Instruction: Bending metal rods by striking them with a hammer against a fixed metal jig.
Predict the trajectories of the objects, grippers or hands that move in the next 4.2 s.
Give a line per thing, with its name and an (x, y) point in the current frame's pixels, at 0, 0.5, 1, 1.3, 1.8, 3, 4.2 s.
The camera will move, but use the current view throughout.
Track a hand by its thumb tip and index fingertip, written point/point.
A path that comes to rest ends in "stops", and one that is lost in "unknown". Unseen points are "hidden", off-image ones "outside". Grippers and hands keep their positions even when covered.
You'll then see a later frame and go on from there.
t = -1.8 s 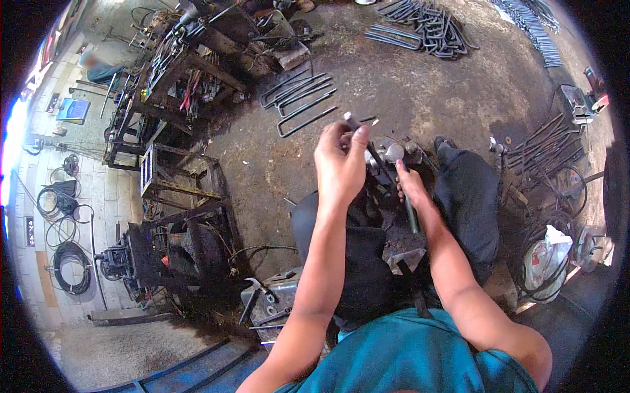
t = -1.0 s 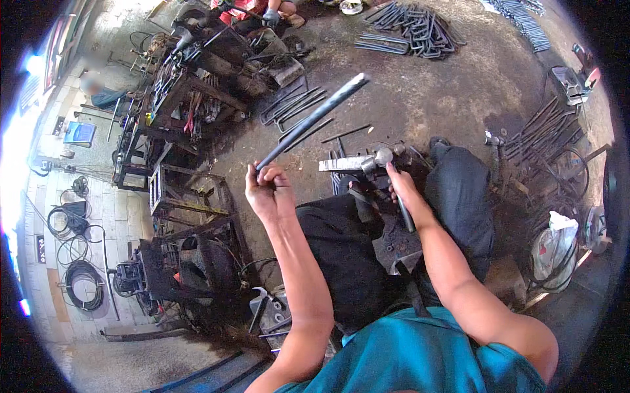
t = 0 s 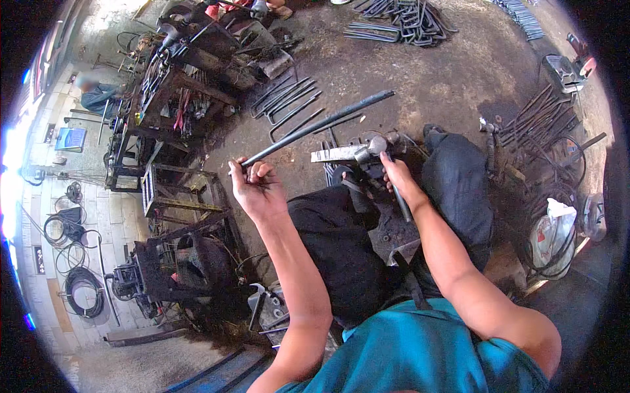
straight steel rod: (317, 124) (289, 142) (286, 152) (279, 155) (283, 153) (320, 135) (333, 136)
left hand: (227, 165)/(240, 162) (227, 164)/(242, 162) (226, 167)/(242, 162) (224, 170)/(240, 165) (225, 168)/(242, 163) (236, 169)/(247, 171) (242, 165)/(262, 164)
right hand: (382, 153)/(385, 171) (383, 149)/(379, 167) (385, 145)/(380, 162) (388, 141)/(383, 156) (382, 145)/(384, 161) (428, 74)/(379, 73) (408, 112)/(397, 88)

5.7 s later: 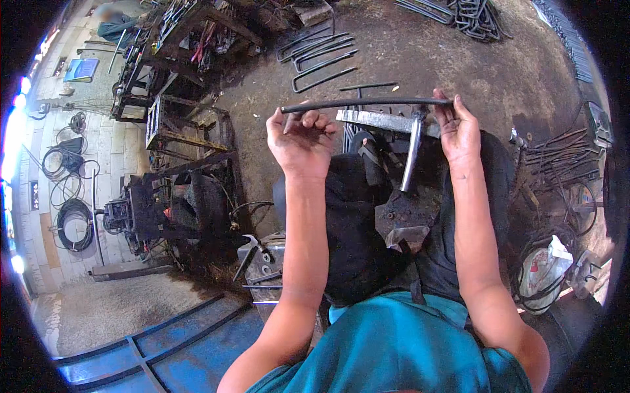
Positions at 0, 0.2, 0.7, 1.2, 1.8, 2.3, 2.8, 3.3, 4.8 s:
straight steel rod: (366, 101) (364, 99) (370, 97) (376, 92) (375, 91) (375, 90) (375, 90) (337, 76) (347, 72)
left hand: (279, 111)/(302, 114) (272, 109)/(299, 102) (280, 111)/(301, 92) (285, 103)/(301, 89) (291, 101)/(303, 89) (292, 101)/(305, 90) (291, 101)/(306, 91) (244, 102)/(258, 102) (347, 57)/(355, 64)
right hand: (457, 97)/(449, 95) (455, 99)/(448, 96) (454, 103)/(449, 99) (455, 101)/(452, 96) (458, 102)/(455, 101) (456, 101)/(454, 101) (458, 98)/(453, 98) (428, 70)/(416, 70) (407, 73)/(410, 71)

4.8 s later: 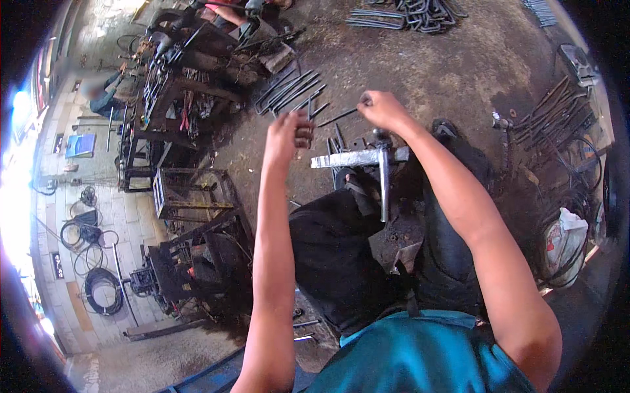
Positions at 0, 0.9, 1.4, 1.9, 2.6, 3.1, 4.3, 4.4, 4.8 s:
straight steel rod: hidden (430, 154) (430, 147) (430, 153) (436, 166) (437, 171) (350, 116) (350, 120) (360, 145)
left hand: (293, 115)/(304, 118) (311, 150)/(316, 152) (380, 149)/(381, 134) (370, 141)/(369, 126) (387, 135)/(387, 120) (380, 148)/(382, 131) (360, 83)/(364, 104) (355, 83)/(360, 104) (363, 105)/(370, 124)
right hand: (358, 106)/(363, 100) (442, 116)/(449, 122) (437, 161)/(441, 162) (436, 162)/(438, 154) (438, 173)/(441, 172) (437, 179)/(441, 178) (388, 165)/(399, 163) (389, 175)/(402, 173) (377, 175)/(380, 177)

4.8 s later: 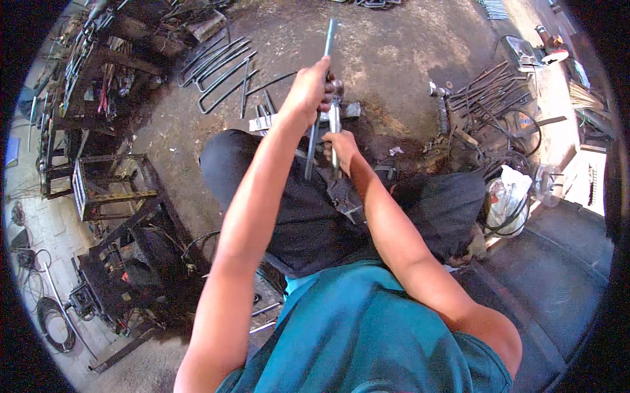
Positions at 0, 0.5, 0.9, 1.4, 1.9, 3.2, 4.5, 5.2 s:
ball-peen hammer with metal handle: (336, 123) (353, 120) (355, 128) (360, 122) (356, 112) (374, 123) (370, 53) (351, 119)
straight steel rod: (319, 98) (326, 150) (343, 161) (348, 158) (348, 160) (345, 159) (334, 158) (334, 157)
left hand: (325, 58)/(329, 77) (328, 124)/(333, 140) (341, 136)/(342, 148) (347, 137)/(346, 148) (349, 139)/(350, 151) (347, 140)/(347, 150) (339, 150)/(334, 151) (340, 148)/(334, 150)
right hand: (323, 137)/(326, 139) (343, 136)/(349, 135) (348, 143)/(360, 138) (350, 139)/(358, 139) (340, 128)/(348, 133) (364, 141)/(371, 136) (344, 101)/(356, 90) (352, 136)/(356, 131)

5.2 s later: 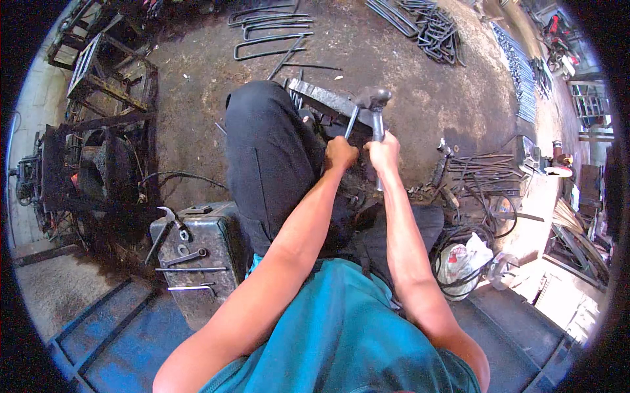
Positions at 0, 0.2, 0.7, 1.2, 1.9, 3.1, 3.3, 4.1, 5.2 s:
ball-peen hammer with metal handle: (378, 128) (409, 97) (388, 125) (392, 123) (386, 122) (399, 126) (430, 99) (399, 139) (384, 137)
right hand: (372, 142)/(376, 140) (387, 114)/(397, 111) (379, 139)/(386, 137) (378, 140)/(387, 138) (391, 138)/(390, 132) (399, 145)/(405, 139) (414, 122)/(424, 118) (401, 155)/(402, 150) (380, 152)/(388, 151)

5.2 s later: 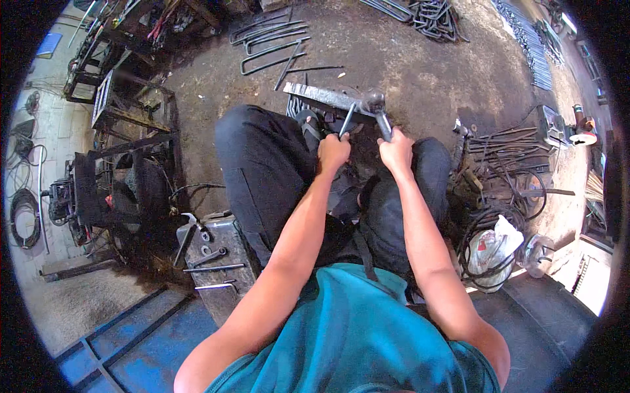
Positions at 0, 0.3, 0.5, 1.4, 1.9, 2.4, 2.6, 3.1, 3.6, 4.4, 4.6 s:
ball-peen hammer with metal handle: (383, 124) (374, 121) (375, 116) (370, 117) (375, 117) (372, 127) (371, 126) (377, 116) (363, 119) stops
straight steel rod: (335, 149) (336, 131) (336, 110) (357, 78) (324, 121) (319, 146) (321, 149) (320, 137) (283, 34) (326, 25) (334, 29)
left hand: (346, 133)/(339, 142) (348, 110)/(350, 126) (337, 88)/(335, 115) (356, 57)/(357, 88) (339, 97)/(330, 111) (341, 127)/(333, 137) (341, 136)/(337, 149) (336, 116)/(334, 130) (270, 33)/(269, 22) (284, 11)/(285, 3) (291, 12)/(293, 4)
right hand: (381, 140)/(390, 137) (371, 135)/(382, 135) (367, 131)/(378, 131) (364, 137)/(374, 132) (365, 127)/(375, 130) (364, 135)/(366, 138) (358, 132)/(365, 136) (361, 124)/(370, 129) (363, 136)/(372, 135) (349, 125)/(351, 130) (350, 124)/(352, 130)

